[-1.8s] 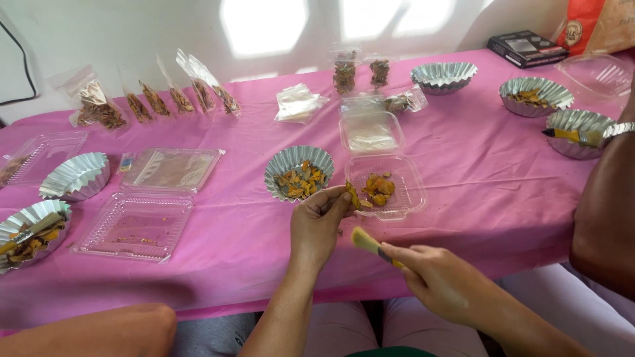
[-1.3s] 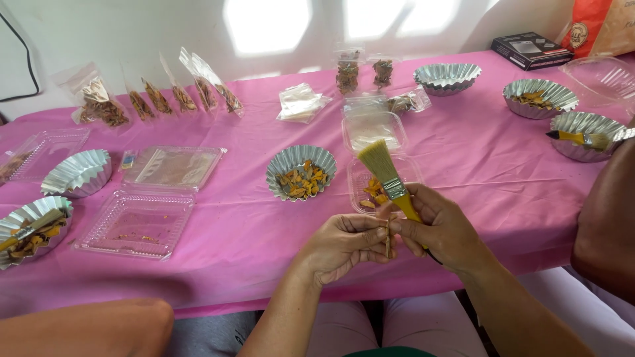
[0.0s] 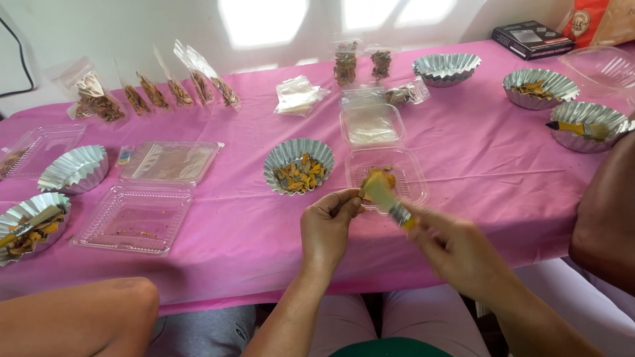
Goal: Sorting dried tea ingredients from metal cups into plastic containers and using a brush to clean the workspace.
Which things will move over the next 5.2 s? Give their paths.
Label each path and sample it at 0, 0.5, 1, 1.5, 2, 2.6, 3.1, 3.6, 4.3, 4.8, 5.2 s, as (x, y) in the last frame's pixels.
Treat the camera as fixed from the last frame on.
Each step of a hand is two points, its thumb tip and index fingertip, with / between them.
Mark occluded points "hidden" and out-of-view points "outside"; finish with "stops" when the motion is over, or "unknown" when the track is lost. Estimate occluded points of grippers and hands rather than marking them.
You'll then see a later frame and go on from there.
yellow-handled paintbrush: (409, 222) (464, 213) (465, 217) (465, 219) (402, 217) (401, 197) (395, 224) (401, 198) (410, 197) (413, 219) (414, 225)
dried yellow root slice: hidden hidden hidden hidden (333, 165) (354, 184) (353, 182) (388, 198) (390, 208) (358, 194) (359, 193)
left hand: (358, 203)/(361, 192) (374, 184)/(376, 185) (306, 161)/(310, 164) (296, 162)/(295, 159) (330, 169)/(335, 160) (353, 186)/(352, 176) (354, 186)/(352, 175) (385, 204)/(395, 202) (385, 211)/(382, 206) (354, 194)/(356, 196) (352, 193)/(355, 196)
right hand: (413, 235)/(401, 200) (469, 217)/(465, 183) (470, 224)/(467, 189) (469, 226)/(467, 191) (404, 225)/(394, 195) (405, 213)/(394, 184) (403, 227)/(387, 202) (392, 201)/(392, 181) (400, 210)/(401, 179) (412, 232)/(405, 201) (414, 234)/(405, 210)

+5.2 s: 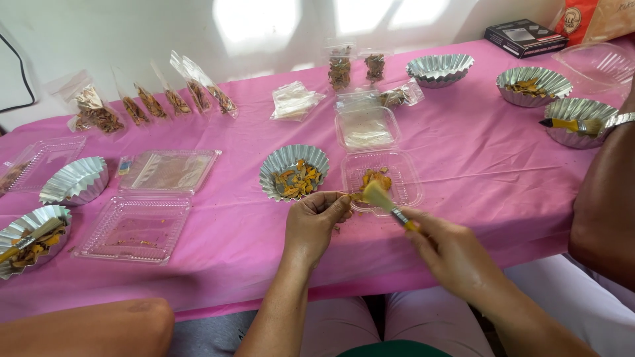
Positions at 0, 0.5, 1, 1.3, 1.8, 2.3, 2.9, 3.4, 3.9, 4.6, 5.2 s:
yellow-handled paintbrush: (410, 227) (462, 214) (448, 219) (431, 229) (428, 232) (431, 237) (452, 233) (417, 239) (422, 222) (405, 216) (389, 230)
dried yellow root slice: (354, 197) (361, 181) hidden hidden hidden hidden hidden hidden hidden hidden hidden
dried yellow root slice: hidden hidden hidden hidden hidden (307, 147) (341, 187) (354, 196) (359, 203) (376, 224) (369, 219)
left hand: (348, 197)/(351, 200) (357, 177)/(358, 180) (292, 176)/(298, 175) (296, 171)/(300, 173) (291, 173)/(299, 174) (306, 153)/(306, 155) (345, 198)/(346, 191) (354, 206)/(357, 200) (362, 211)/(363, 214) (375, 227)/(382, 219) (360, 219)/(363, 211)
right hand: (410, 236)/(401, 212) (458, 223)/(450, 197) (445, 229)/(436, 201) (434, 233)/(428, 202) (434, 236)/(425, 207) (449, 234)/(425, 225) (442, 233)/(429, 218) (402, 240)/(387, 220) (409, 230)/(398, 206) (384, 232)/(372, 218) (383, 246)/(369, 235)

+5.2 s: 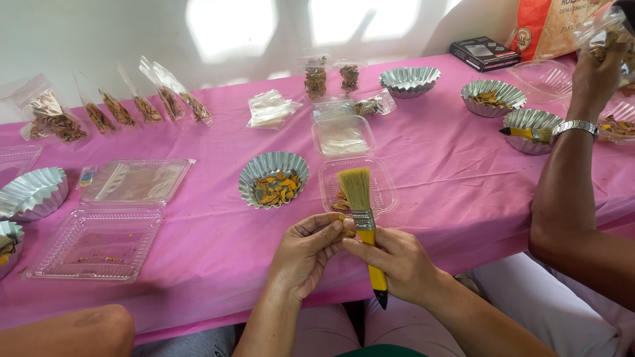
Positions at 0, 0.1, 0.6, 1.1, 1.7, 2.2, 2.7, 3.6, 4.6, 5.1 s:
yellow-handled paintbrush: (367, 236) (376, 236) (402, 251) (394, 246) (404, 243) (444, 241) (450, 195) (401, 144) stops
dried yellow root slice: (348, 225) (343, 222) (334, 216) (334, 215) (337, 211) (346, 181) hidden hidden hidden hidden
small zip bag of dried tea pieces: (372, 106) (372, 106) (372, 106) (372, 106) (372, 106) (372, 106) (372, 106) (362, 93) (397, 71) (387, 78)
left hand: (339, 226)/(342, 218) (338, 224)/(338, 216) (336, 219)/(336, 210) (336, 218)/(337, 213) (334, 216)/(335, 212) (347, 181)/(347, 180) (267, 179)/(276, 171) (275, 200)/(279, 189) (281, 197)/(280, 198) (274, 191)/(279, 183)
right hand: (363, 252)/(348, 242) (365, 252)/(355, 233) (397, 255)/(384, 225) (388, 242)/(374, 224) (393, 241)/(382, 226) (429, 233)/(415, 221) (437, 197)/(430, 173) (383, 91)/(377, 91) (419, 56)/(409, 54) (411, 79)/(401, 70)

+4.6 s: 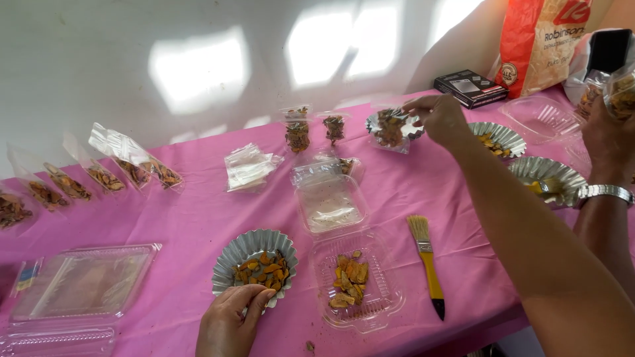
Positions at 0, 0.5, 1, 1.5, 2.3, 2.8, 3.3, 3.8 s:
small zip bag of dried tea pieces: (391, 129) (380, 135) (338, 214) (325, 222) (308, 227) (283, 245) (286, 247) (318, 219)
left hand: (268, 294)/(267, 292) (259, 292)/(264, 279) (330, 264)/(331, 256) (324, 271)/(323, 257) (308, 261)/(307, 261) (322, 269)/(323, 266) (325, 273)/(331, 265) (336, 283)/(288, 245)
right hand: (413, 110)/(402, 108) (405, 132)/(394, 122) (376, 190)/(364, 179) (360, 203)/(350, 191) (335, 230)/(329, 197) (330, 269)/(318, 254) (339, 255)/(335, 244) (355, 239)/(353, 233)

